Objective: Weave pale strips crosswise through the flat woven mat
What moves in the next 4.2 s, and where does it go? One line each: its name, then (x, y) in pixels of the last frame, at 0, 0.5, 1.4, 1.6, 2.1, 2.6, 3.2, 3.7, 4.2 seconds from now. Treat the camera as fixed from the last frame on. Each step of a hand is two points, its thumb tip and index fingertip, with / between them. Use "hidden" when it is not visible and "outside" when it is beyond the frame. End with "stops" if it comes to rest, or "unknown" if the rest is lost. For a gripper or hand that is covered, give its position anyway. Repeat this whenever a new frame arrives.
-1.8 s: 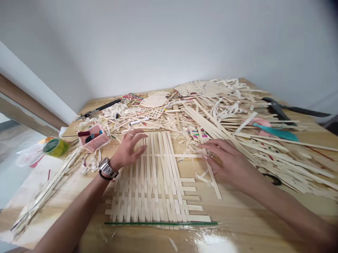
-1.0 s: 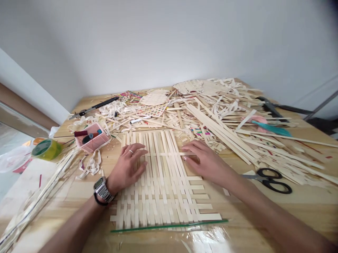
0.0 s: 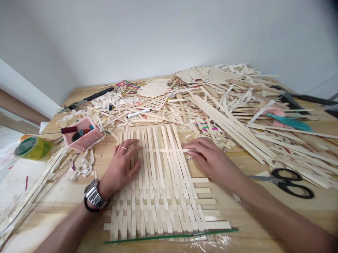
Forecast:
pale flat weaving strip: (165, 150) (169, 150) (181, 146) (187, 146) (193, 148) (196, 147) (195, 148) (194, 144) (189, 150)
left hand: (139, 158)/(143, 150) (139, 157)/(143, 150) (141, 153)/(143, 143) (149, 139)/(150, 129) (156, 133)/(159, 129) (155, 136)/(163, 128) (154, 136)/(162, 129) (155, 138)/(163, 129) (153, 135)/(160, 127)
right hand: (190, 151)/(183, 151) (188, 152)/(183, 149) (201, 145)/(193, 144) (208, 145)/(197, 142) (223, 147)/(211, 144) (230, 146)/(217, 144) (225, 148)/(213, 146) (224, 147)/(213, 143) (221, 150)/(210, 147)

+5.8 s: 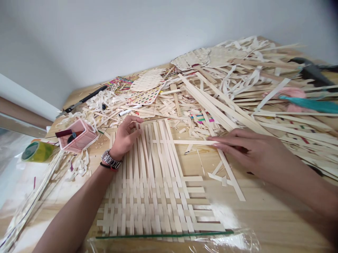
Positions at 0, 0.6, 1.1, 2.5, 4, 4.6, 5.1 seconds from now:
pale flat weaving strip: (185, 142) (183, 143) (185, 141) (178, 148) (176, 146) (172, 141) (168, 143)
left hand: (142, 130)/(141, 123) (140, 133)/(145, 122) (139, 138)/(149, 125) (138, 137)/(148, 126) (134, 131)/(142, 125) (135, 128)/(139, 124) (134, 128)/(140, 124)
right hand: (217, 143)/(207, 140) (215, 145)/(205, 141) (214, 143)/(205, 142) (208, 151)/(197, 147) (207, 149)/(196, 144) (197, 144)/(190, 138) (194, 144)/(186, 140)

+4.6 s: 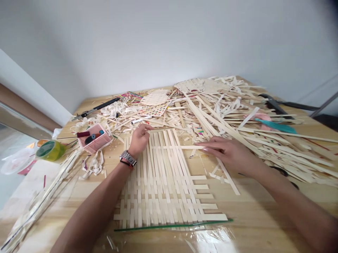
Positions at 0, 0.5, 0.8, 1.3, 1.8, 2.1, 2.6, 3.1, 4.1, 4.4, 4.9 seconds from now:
left hand: (148, 134)/(153, 130) (147, 134)/(153, 131) (146, 133)/(153, 132) (147, 132)/(152, 131) (147, 131)/(153, 131) (148, 131)/(153, 131) (145, 130)/(150, 128) (142, 141)/(148, 135) (144, 140)/(148, 135) (144, 139)/(147, 135) (145, 136)/(147, 136)

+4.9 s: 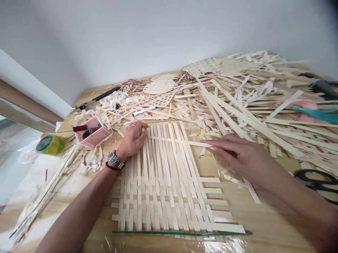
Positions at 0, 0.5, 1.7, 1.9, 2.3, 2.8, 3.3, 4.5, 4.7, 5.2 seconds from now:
pale flat weaving strip: (181, 141) (178, 145) (178, 144) (178, 144) (179, 148) (177, 147) (175, 147) (178, 145) stops
left hand: (145, 130)/(148, 129) (140, 139)/(148, 130) (142, 135)/(149, 128) (142, 136)/(149, 128) (142, 136)/(148, 128) (142, 135)/(146, 127) (142, 134)/(146, 128) (137, 133)/(144, 126) stops
right hand: (212, 147)/(202, 144) (211, 149)/(199, 147) (210, 148)/(198, 147) (209, 149)/(198, 148) (214, 152)/(201, 152) (211, 147)/(199, 147) (207, 150)/(196, 147) (211, 147)/(202, 146) stops

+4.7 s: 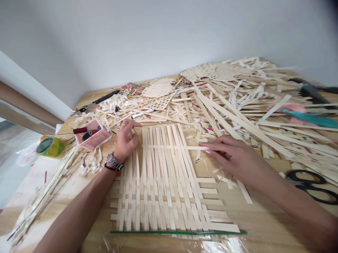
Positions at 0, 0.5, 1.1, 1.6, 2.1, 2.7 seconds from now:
left hand: (135, 134)/(142, 128) (135, 134)/(142, 129) (133, 135)/(139, 131) (137, 134)/(143, 132) (137, 135)/(145, 133) (138, 136)/(146, 134)

